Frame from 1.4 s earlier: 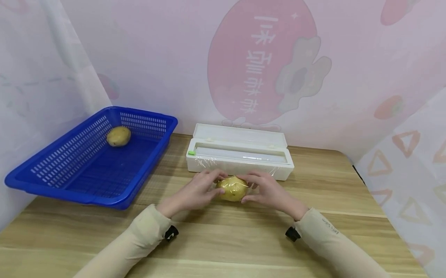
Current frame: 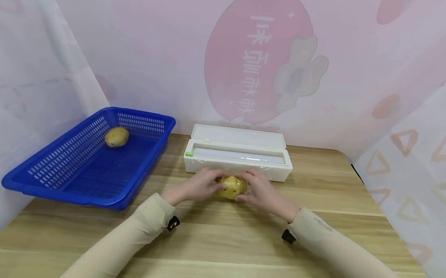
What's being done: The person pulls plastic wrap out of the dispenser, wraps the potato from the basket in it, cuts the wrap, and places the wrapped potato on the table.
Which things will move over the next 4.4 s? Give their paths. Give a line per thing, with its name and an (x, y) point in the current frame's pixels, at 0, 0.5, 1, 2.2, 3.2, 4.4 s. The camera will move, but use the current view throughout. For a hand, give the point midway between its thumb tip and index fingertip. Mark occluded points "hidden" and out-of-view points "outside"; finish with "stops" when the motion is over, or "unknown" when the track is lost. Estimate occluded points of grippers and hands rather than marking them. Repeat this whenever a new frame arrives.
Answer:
yellow potato: (232, 187) (232, 184) (230, 183) (232, 181) (234, 178) (234, 176)
right hand: (227, 187) (226, 184) (226, 183) (231, 184) (231, 180) (232, 177)

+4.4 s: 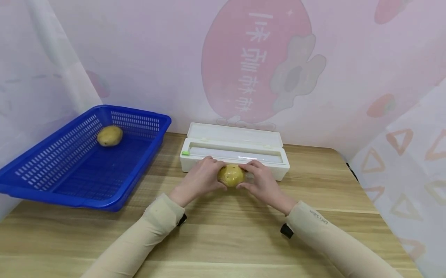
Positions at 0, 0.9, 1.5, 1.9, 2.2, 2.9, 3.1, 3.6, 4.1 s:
clear plastic wrap sheet: (233, 170) (234, 169) (234, 170) (233, 170) (233, 170) (232, 172) (232, 171) (232, 172) (225, 177)
left hand: (219, 178) (219, 182) (221, 177) (217, 178) (217, 177) (216, 181) (216, 179) (214, 174) (193, 156)

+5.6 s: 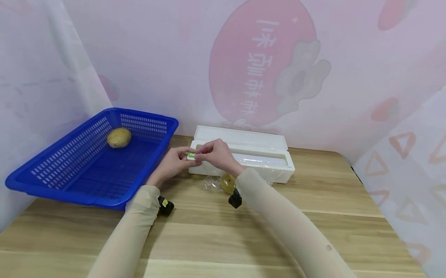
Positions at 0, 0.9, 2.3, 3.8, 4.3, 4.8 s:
green cutter slider: (192, 155) (195, 155) (204, 158) (292, 166) stops
right hand: (188, 156) (190, 156) (199, 159) (285, 167) (284, 167) (271, 169)

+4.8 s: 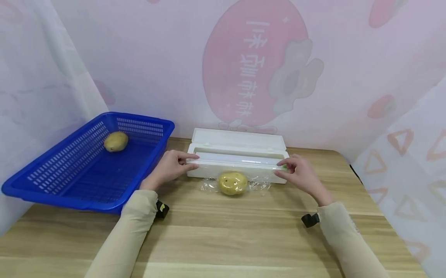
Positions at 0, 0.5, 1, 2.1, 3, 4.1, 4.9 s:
left hand: (191, 162) (193, 163) (192, 169) (193, 177) (194, 181) (192, 183) (212, 172)
right hand: (267, 169) (268, 177) (268, 177) (264, 187) (259, 189) (261, 191) (246, 171)

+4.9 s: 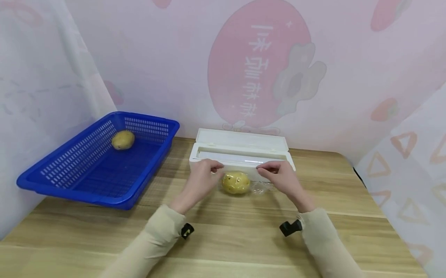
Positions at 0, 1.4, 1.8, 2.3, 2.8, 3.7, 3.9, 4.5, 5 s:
yellow potato: (236, 182) (237, 187) (236, 188) (237, 188) (239, 190) (237, 188) (237, 187) (236, 188) (233, 192)
clear plastic wrap sheet: (239, 181) (239, 206) (239, 210) (239, 209) (241, 209) (238, 202) (238, 198) (237, 198) (235, 191)
left hand: (216, 170) (232, 186) (230, 185) (233, 186) (226, 188) (220, 200) (223, 201) (232, 204) (231, 193)
right hand: (249, 170) (229, 185) (229, 185) (230, 184) (244, 192) (237, 207) (237, 201) (236, 197) (230, 199)

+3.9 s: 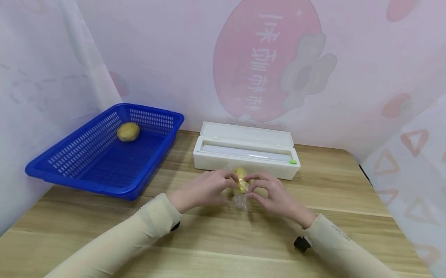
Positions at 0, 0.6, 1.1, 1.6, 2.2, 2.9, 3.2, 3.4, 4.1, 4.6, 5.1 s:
clear plastic wrap sheet: (241, 192) (241, 191) (238, 185) stops
left hand: (226, 195) (235, 197) (234, 187) (234, 177) (233, 178) (230, 175) (229, 175) (230, 176) (230, 177) (229, 183) (230, 183)
right hand: (240, 194) (239, 191) (233, 193) (232, 181) (231, 177) (229, 177) (229, 177) (230, 178) stops

